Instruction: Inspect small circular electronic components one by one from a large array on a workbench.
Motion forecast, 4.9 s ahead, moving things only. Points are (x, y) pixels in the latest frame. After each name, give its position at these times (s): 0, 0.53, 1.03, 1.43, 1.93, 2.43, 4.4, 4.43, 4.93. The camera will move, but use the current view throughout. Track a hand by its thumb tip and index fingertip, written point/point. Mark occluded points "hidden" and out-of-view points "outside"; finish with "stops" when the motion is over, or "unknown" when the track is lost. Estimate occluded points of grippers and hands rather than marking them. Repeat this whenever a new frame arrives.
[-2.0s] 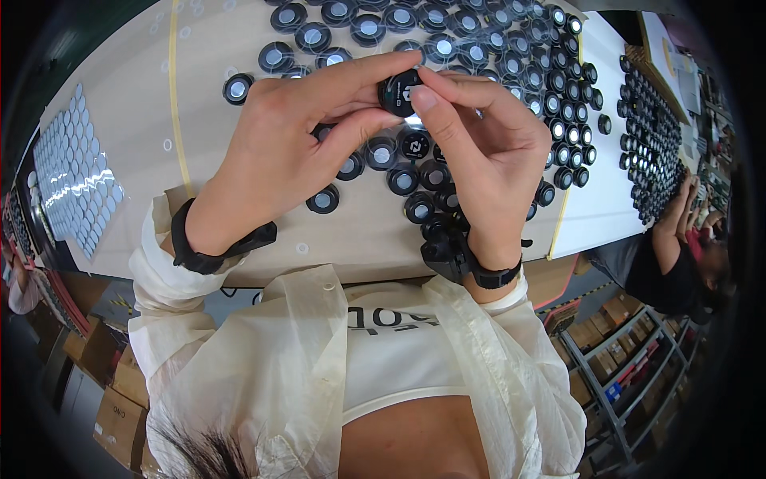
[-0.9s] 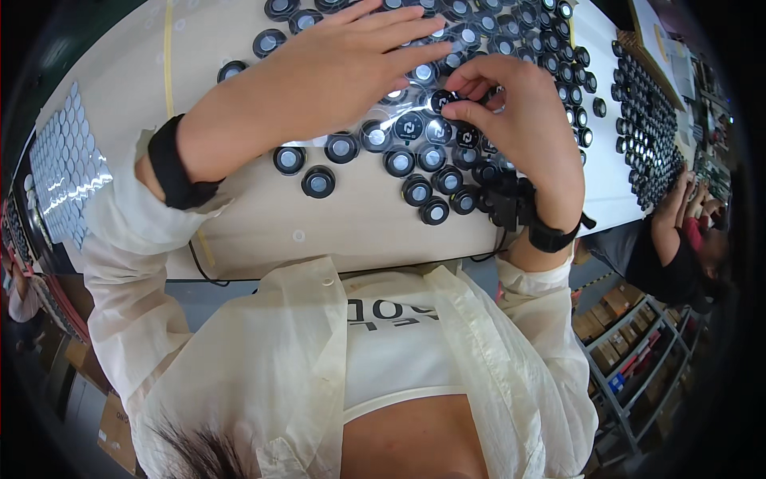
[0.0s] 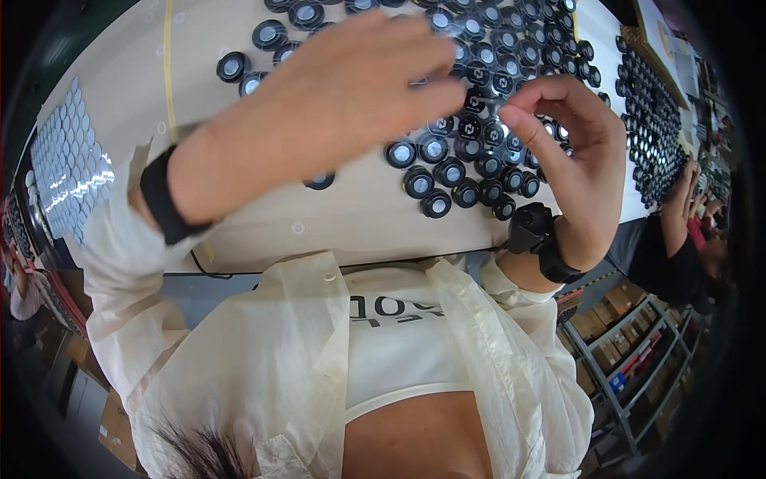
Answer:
round black component: (401, 153) (417, 142) (404, 79) (407, 69) (407, 69) (401, 70) hidden hidden hidden
round black component: (318, 181) (318, 181) (318, 181) (318, 181) (318, 181) (318, 181) (346, 175) (346, 175) (400, 84)
round black logo sticker: (492, 108) (459, 75) (451, 73) (425, 70) (417, 71) (408, 72) hidden hidden hidden
round black logo sticker: hidden hidden hidden hidden hidden hidden (459, 110) (455, 109) (423, 89)
left hand: (403, 110)/(442, 89) (386, 148)/(410, 130) (392, 57)/(420, 44) (388, 106)/(416, 41) (386, 103)/(419, 36) (400, 105)/(435, 33) (328, 196)/(339, 160) (331, 199)/(345, 161) (383, 121)/(394, 52)
right hand: (505, 116)/(515, 104) (468, 87)/(477, 79) (463, 82)/(470, 52) (444, 79)/(448, 51) (435, 79)/(437, 53) (423, 80)/(426, 59) (476, 116)/(484, 101) (471, 115)/(478, 98) (440, 96)/(438, 63)

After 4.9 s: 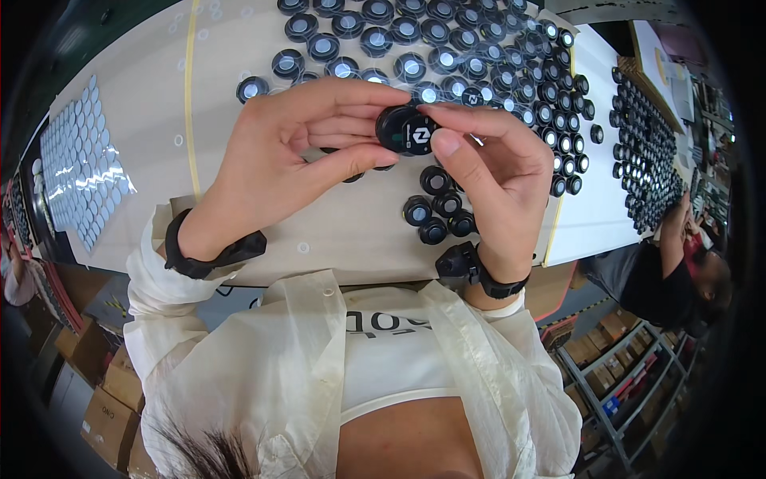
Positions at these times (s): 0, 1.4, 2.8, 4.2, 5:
round black component: (298, 165) (298, 165) (299, 171) (392, 115) hidden
round black logo sticker: hidden hidden (420, 158) (402, 120) hidden
left hand: (380, 162)/(393, 97) (342, 3)/outside (296, 187)/(290, 157) (378, 146)/(392, 80) (338, 10)/outside
right hand: (434, 142)/(433, 110) (464, 115)/(466, 81) (430, 168)/(443, 153) (416, 132)/(418, 100) (482, 117)/(485, 80)

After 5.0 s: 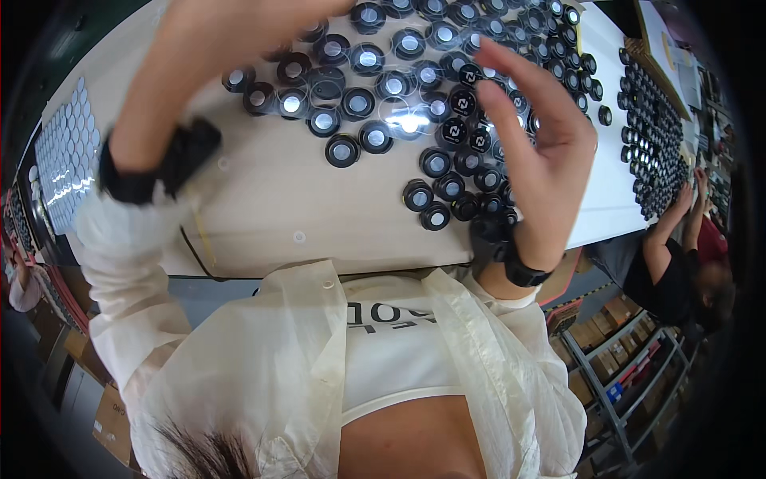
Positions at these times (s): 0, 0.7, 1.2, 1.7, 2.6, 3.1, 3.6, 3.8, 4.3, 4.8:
round black component: (342, 151) (342, 151) (342, 151) (353, 152) (428, 71) (433, 72) (429, 64) (423, 61) hidden hidden
round black logo sticker: (470, 75) (460, 74) (462, 92) (453, 124) (468, 79) (442, 75) (434, 65) (429, 61) hidden hidden
left hand: outside (417, 63)/(462, 37) (422, 70)/(467, 28) (337, 177)/(346, 136) (423, 103)/(443, 50) (414, 109)/(433, 43) (410, 92)/(427, 32) (406, 88)/(424, 31) outside (409, 80)/(454, 50)
right hand: (480, 95)/(482, 54) (476, 67)/(481, 54) (485, 94)/(493, 79) (472, 128)/(482, 117) (472, 94)/(482, 65) (456, 90)/(462, 66) (442, 82)/(448, 63) (438, 78)/(444, 59) (501, 96)/(499, 73) (462, 107)/(465, 86)

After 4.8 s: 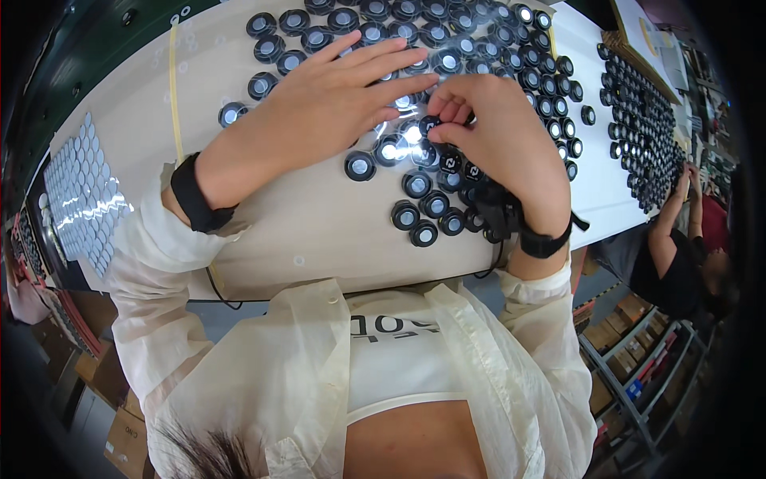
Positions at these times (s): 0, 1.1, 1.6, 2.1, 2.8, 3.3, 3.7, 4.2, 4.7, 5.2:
round black component: (406, 216) hidden (391, 166) (386, 120) (388, 125) (379, 112) hidden hidden hidden hidden
round black logo sticker: (431, 126) (475, 127) (436, 127) (400, 123) (395, 126) (387, 112) hidden hidden hidden hidden
round black logo sticker: hidden hidden hidden hidden hidden hidden (423, 152) (416, 155) (421, 158) (483, 134)
left hand: (388, 112)/(427, 78) (386, 237)/(416, 216) (373, 195)/(394, 149) (367, 147)/(371, 87) (364, 150)/(380, 93) (362, 134)/(377, 86) outside (386, 133)/(432, 104) (398, 127)/(444, 98) (413, 241)/(441, 216)
right hand: (441, 133)/(441, 112) (487, 139)/(500, 127) (444, 134)/(450, 111) (415, 133)/(419, 113) (413, 133)/(412, 112) (401, 128)/(403, 105) (480, 121)/(479, 100) (428, 151)/(433, 136) (442, 152)/(444, 150) (493, 143)/(502, 129)

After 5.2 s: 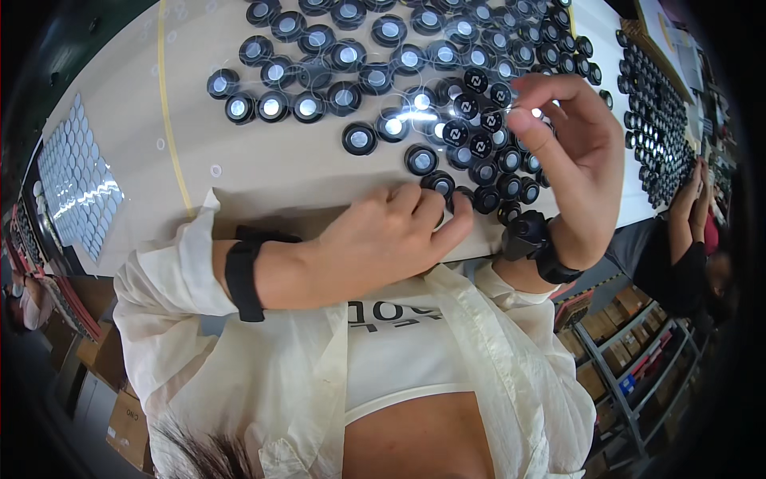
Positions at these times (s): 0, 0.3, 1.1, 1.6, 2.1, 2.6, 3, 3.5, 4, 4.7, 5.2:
round black component: (436, 217) (426, 189) (380, 78) (393, 80) (392, 77) (380, 62) hidden hidden hidden hidden hidden
round black logo sticker: (503, 110) (468, 105) (456, 95) (401, 76) (396, 75) (388, 59) hidden hidden hidden hidden hidden
round black logo sticker: hidden hidden hidden hidden hidden hidden hidden hidden hidden (472, 71) (492, 93)
left hand: (415, 226)/(447, 200) (384, 220)/(415, 191) (367, 121)/(380, 56) (370, 115)/(385, 48) (368, 110)/(380, 44) (367, 92)/(377, 36) outside (397, 94)/(447, 59) (411, 89)/(454, 48) unknown
right hand: (511, 122)/(521, 106) (477, 117)/(488, 103) (458, 115)/(476, 85) (421, 96)/(430, 70) (414, 95)/(422, 70) (403, 83)/(406, 58) (478, 82)/(476, 50) (482, 100)/(483, 75) (475, 85)/(479, 78) (481, 65)/(483, 51) (511, 100)/(519, 88)

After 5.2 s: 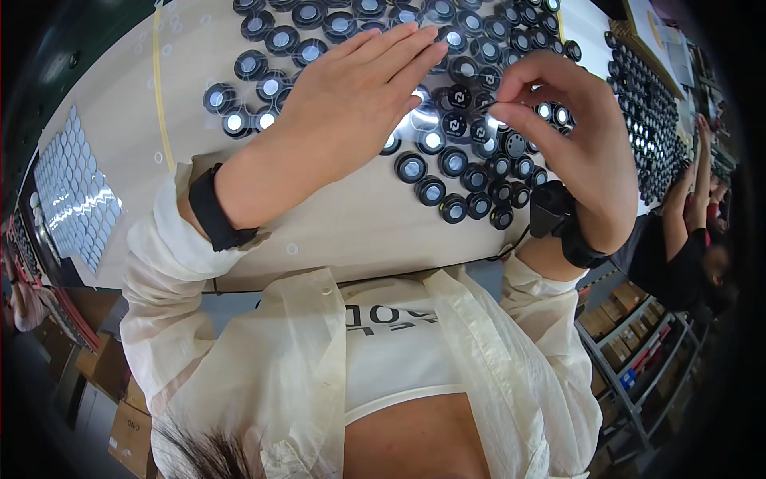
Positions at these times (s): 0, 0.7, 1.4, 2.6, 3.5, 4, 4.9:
round black component: (410, 168) (431, 155) (410, 103) (396, 99) hidden hidden hidden
round black logo sticker: (483, 105) (448, 115) (421, 100) (405, 99) hidden hidden hidden
round black logo sticker: hidden hidden hidden hidden (463, 89) (466, 81) (403, 120)
left hand: (406, 98)/(445, 50) (400, 166)/(434, 145) (394, 139)/(413, 68) (385, 124)/(400, 66) (379, 27)/outside (414, 82)/(453, 44) (340, 121)/(362, 111)
right hand: (503, 112)/(510, 100) (462, 122)/(471, 91) (435, 114)/(439, 86) (416, 112)/(415, 91) (472, 90)/(471, 71) (484, 95)/(488, 83) (414, 137)/(423, 113)

